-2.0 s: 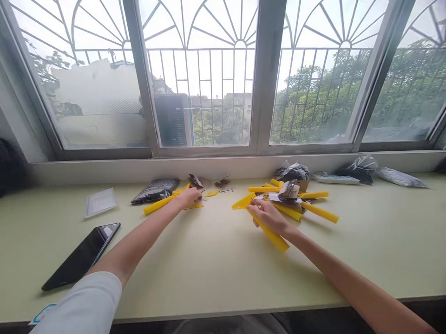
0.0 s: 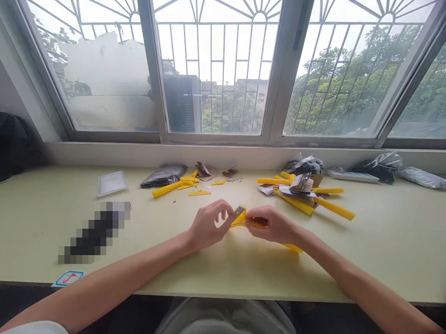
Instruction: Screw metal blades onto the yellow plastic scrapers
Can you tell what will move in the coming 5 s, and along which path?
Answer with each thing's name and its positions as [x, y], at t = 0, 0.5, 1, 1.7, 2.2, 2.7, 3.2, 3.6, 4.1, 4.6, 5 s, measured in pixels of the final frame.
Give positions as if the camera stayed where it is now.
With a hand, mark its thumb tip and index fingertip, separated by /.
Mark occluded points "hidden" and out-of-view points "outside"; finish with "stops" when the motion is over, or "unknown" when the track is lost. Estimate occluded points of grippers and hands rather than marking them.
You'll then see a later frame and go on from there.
yellow plastic scraper handle: [268, 232] [255, 230] [255, 233] [270, 242] [270, 245] [237, 239] [225, 229] [230, 228] [231, 234] stops
metal scraper blade: [236, 214] hidden hidden [243, 216] [234, 228] [202, 224] [193, 223] [197, 224] hidden hidden hidden
small yellow clamp plate: [200, 193] [200, 193] [200, 193] [200, 193] [200, 193] [200, 193] [204, 197] [235, 196] [198, 230] [199, 220] [200, 223]
small red-handled screwdriver: [255, 222] [255, 248] [253, 252] [255, 224] [250, 227] [244, 190] [211, 191] [243, 187] [205, 217] [216, 216] [211, 218]
left hand: [232, 217]/[234, 218] [231, 223]/[234, 229] [232, 225]/[236, 230] [238, 224]/[241, 222] [241, 227]/[242, 233] [209, 225]/[210, 231] [199, 224]/[202, 229] [205, 221]/[207, 226] [205, 224]/[210, 228] stops
right hand: [248, 225]/[255, 233] [250, 230]/[243, 225] [250, 231]/[243, 227] [243, 225]/[245, 232] [239, 223]/[241, 237] [231, 194]/[236, 198] [212, 200]/[211, 203] [235, 196]/[237, 199] [199, 223]/[200, 227] [204, 221]/[197, 221] [203, 223]/[197, 224]

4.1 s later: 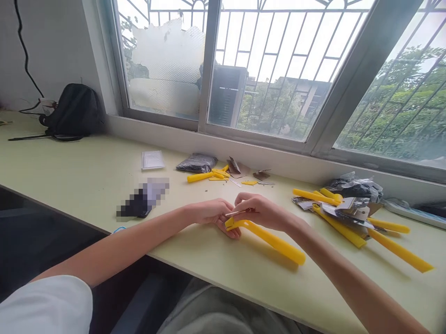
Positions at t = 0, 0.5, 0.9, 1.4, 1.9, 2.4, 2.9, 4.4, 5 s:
yellow plastic scraper handle: [266, 238] [264, 235] [264, 237] [263, 237] [269, 249] [256, 216] [269, 227] [264, 230] [271, 240]
metal scraper blade: hidden hidden hidden hidden hidden [239, 204] hidden [251, 210] [242, 219]
small yellow clamp plate: [235, 224] [236, 214] [237, 218] [234, 221] [235, 225] [243, 211] [259, 220] [249, 222] [246, 226]
small red-handled screwdriver: [240, 212] [252, 215] [246, 215] [252, 212] [252, 214] [258, 214] hidden [264, 222] [250, 218]
left hand: [239, 220]/[242, 225] [240, 219]/[242, 224] [238, 222]/[241, 225] [240, 222]/[240, 224] [240, 223]/[240, 223] [247, 209]/[248, 213] [248, 226]/[266, 219] [251, 220]/[252, 229] [253, 223]/[253, 226]
right hand: [235, 217]/[233, 221] [239, 216]/[231, 215] [237, 218]/[231, 217] [238, 213]/[237, 209] [239, 217]/[241, 209] [245, 210]/[255, 219] [255, 226]/[257, 228] [252, 221]/[254, 229] [249, 221]/[250, 233]

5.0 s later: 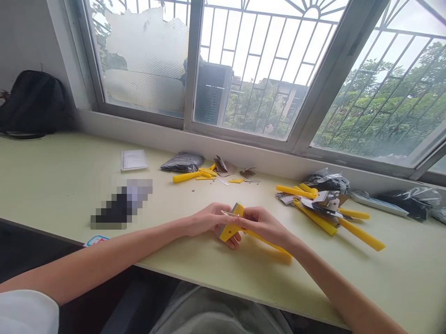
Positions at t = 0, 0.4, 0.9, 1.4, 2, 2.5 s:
yellow plastic scraper handle: [256, 237] [256, 231] [252, 229] [242, 223] [243, 222] [244, 218]
metal scraper blade: [229, 218] [232, 214] [242, 252] [244, 245] [241, 247] [240, 243]
small yellow clamp plate: [232, 225] [234, 225] [243, 245] [244, 238] stops
small red-handled screwdriver: [237, 216] [252, 207] [239, 194] [227, 187] [229, 183] [277, 240]
left hand: [239, 221]/[239, 224] [241, 225]/[237, 224] [230, 241]/[232, 242] [228, 238]/[230, 236] [229, 238]/[232, 235] [227, 234]/[225, 237]
right hand: [236, 220]/[237, 231] [244, 205]/[249, 218] [238, 194]/[236, 198] [224, 188]/[221, 190] [229, 183]/[225, 184] [273, 243]/[265, 241]

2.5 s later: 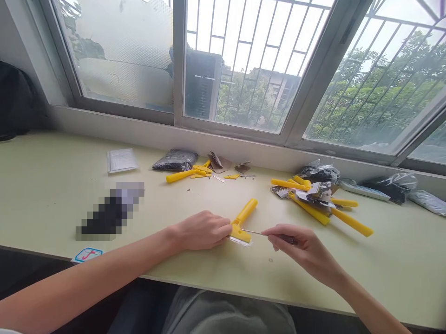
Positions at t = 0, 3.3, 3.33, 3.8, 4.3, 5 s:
yellow plastic scraper handle: [243, 216] [251, 215] [251, 216] [255, 220] [253, 220] [250, 220]
metal scraper blade: [240, 241] [234, 236] [235, 237] [241, 243] [247, 250] [247, 250]
small yellow clamp plate: [240, 236] [237, 230] [237, 231] [243, 236] [249, 242] [247, 243]
small red-handled screwdriver: [277, 237] hidden hidden hidden [374, 295] [269, 238]
left hand: [227, 233]/[224, 236] [224, 233]/[231, 230] [224, 234]/[232, 231] [229, 237]/[239, 239] [231, 236]/[244, 238] [232, 235]/[239, 237]

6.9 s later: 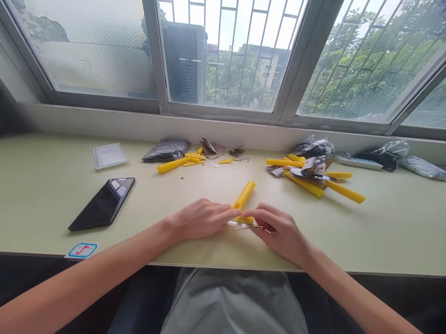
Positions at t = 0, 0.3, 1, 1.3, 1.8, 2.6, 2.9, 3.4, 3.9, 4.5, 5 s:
yellow plastic scraper handle: [243, 199] [244, 198] [236, 200] [233, 202] [243, 204] stops
metal scraper blade: [240, 225] [241, 222] [225, 204] [221, 200] [212, 190] stops
small yellow clamp plate: [243, 219] [243, 216] [213, 196] [213, 201] [215, 196] stops
small red-handled screwdriver: [261, 226] [261, 223] [202, 169] [195, 175] [238, 165] [251, 190] stops
tiny dark screw: [182, 178] [182, 178] [182, 178] [181, 179] [211, 167] [223, 186] [223, 188] hidden hidden hidden hidden
left hand: [227, 219]/[239, 215] [224, 217]/[241, 217] [220, 193]/[219, 195] [222, 196]/[221, 196] [220, 197]/[222, 196] stops
right hand: [253, 222]/[244, 218] [252, 218]/[248, 219] [200, 167]/[200, 174] [195, 177]/[194, 182] [227, 168]/[225, 171] [241, 190]/[238, 192] stops

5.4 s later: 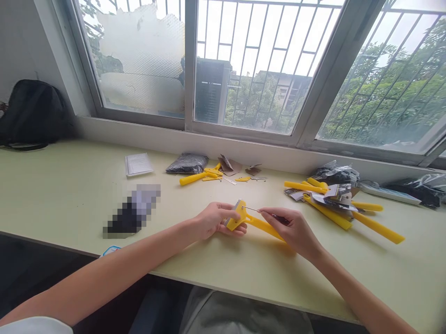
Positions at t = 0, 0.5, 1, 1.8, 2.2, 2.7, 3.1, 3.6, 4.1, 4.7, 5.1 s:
small red-handled screwdriver: [275, 216] [275, 217] [276, 217] [282, 210] [278, 211] [277, 214] [259, 195] [256, 195] [255, 194] stops
right hand: [263, 214]/[258, 215] [265, 216]/[260, 217] [266, 216]/[261, 215] [275, 211]/[276, 209] [276, 210]/[274, 213] [273, 214]/[273, 216] [253, 197]/[246, 195] [258, 189]/[253, 196] [259, 188]/[260, 193] [259, 189]/[256, 185] [260, 189]/[255, 186]

